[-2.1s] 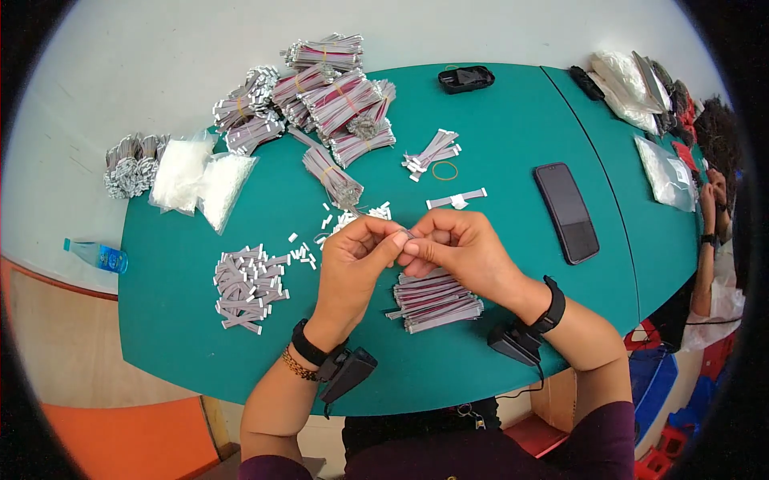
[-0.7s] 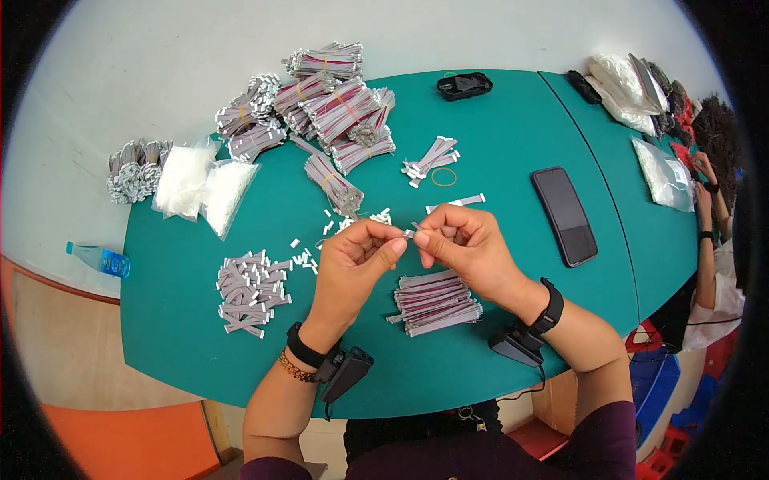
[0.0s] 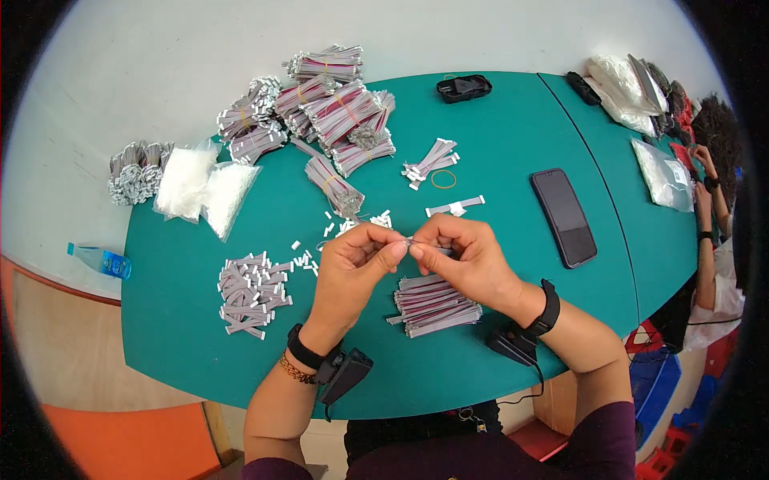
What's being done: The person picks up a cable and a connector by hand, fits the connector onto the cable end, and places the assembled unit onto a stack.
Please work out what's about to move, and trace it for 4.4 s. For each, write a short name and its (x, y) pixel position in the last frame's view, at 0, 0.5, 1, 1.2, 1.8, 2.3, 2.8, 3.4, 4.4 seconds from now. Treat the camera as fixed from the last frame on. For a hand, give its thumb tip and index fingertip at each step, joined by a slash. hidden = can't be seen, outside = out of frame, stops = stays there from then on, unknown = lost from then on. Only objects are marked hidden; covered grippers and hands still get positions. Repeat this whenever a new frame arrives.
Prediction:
grey ribbon cable: (428, 246) (428, 242) (435, 232) (434, 232) (432, 235) (428, 238) (425, 240) (422, 248) (426, 247)
left hand: (401, 247)/(402, 243) (405, 248)/(404, 243) (398, 246)/(404, 231) (395, 245)/(401, 231) (385, 238)/(394, 234) (404, 251)/(410, 250) (391, 247)/(397, 239) stops
right hand: (413, 254)/(418, 255) (415, 250)/(421, 252) (423, 240)/(427, 244) unknown

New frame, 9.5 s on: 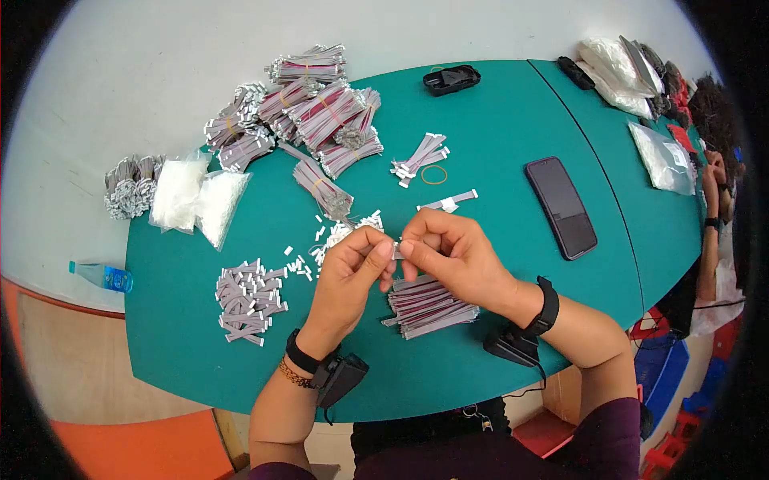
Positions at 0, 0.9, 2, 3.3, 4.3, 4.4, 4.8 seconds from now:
grey ribbon cable: (415, 251) (405, 266) (406, 265) (401, 261) stops
left hand: (386, 244)/(393, 255) (386, 246)/(389, 264) (393, 252)/(390, 266) (391, 251)/(383, 267) (387, 249)/(381, 265) (390, 250)/(384, 266) (393, 250)/(388, 265)
right hand: (406, 248)/(409, 253) (403, 259)/(409, 267) (405, 264)/(413, 268) (401, 260)/(409, 266) (401, 256)/(406, 263) stops

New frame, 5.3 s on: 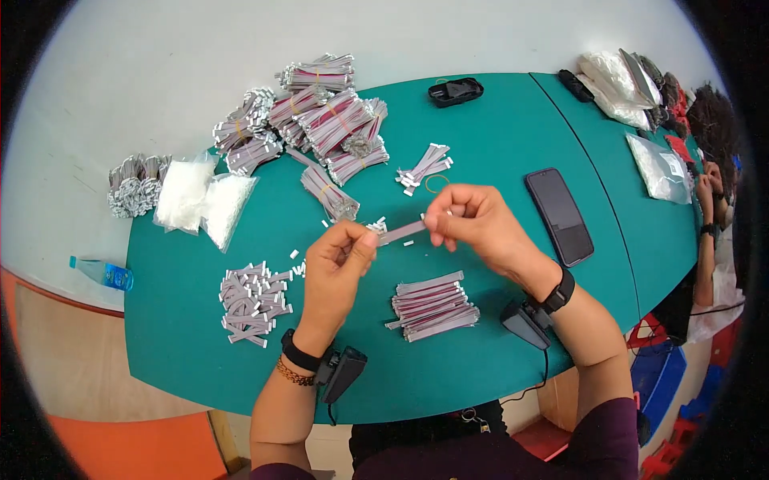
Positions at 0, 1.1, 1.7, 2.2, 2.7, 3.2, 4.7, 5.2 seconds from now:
grey ribbon cable: (401, 232) (403, 247) (400, 246) (401, 246) (403, 246) (401, 245) (406, 244) (411, 245)
left hand: (377, 238)/(378, 250) (397, 254)/(399, 248) stops
right hand: (427, 224)/(428, 225) (409, 257)/(397, 228) (410, 251)/(409, 258) stops

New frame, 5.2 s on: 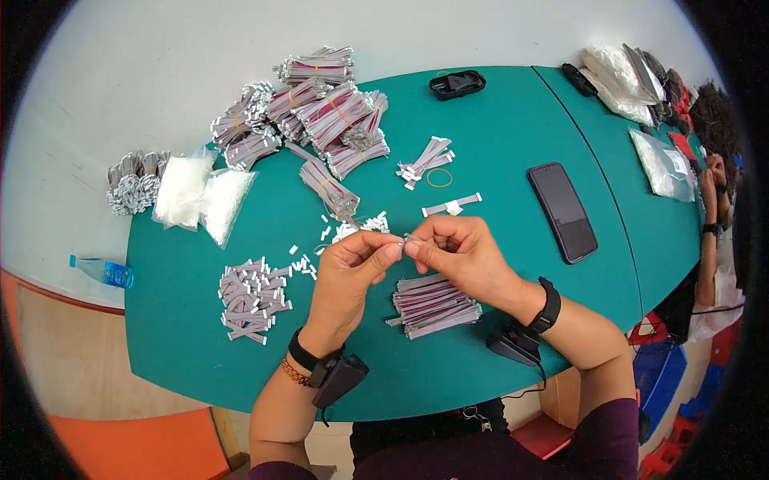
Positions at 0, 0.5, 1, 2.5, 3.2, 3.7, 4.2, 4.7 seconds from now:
small white connector: (401, 245) (400, 243) (384, 233) (388, 238) (386, 241) (392, 246) (400, 244) (389, 245)
left hand: (394, 250)/(396, 241) (397, 250)/(399, 244) (382, 246)/(381, 239) (380, 241)/(390, 230) (378, 234)/(389, 237) (383, 241)/(393, 242) (388, 248)/(400, 240) (383, 238)/(395, 233)

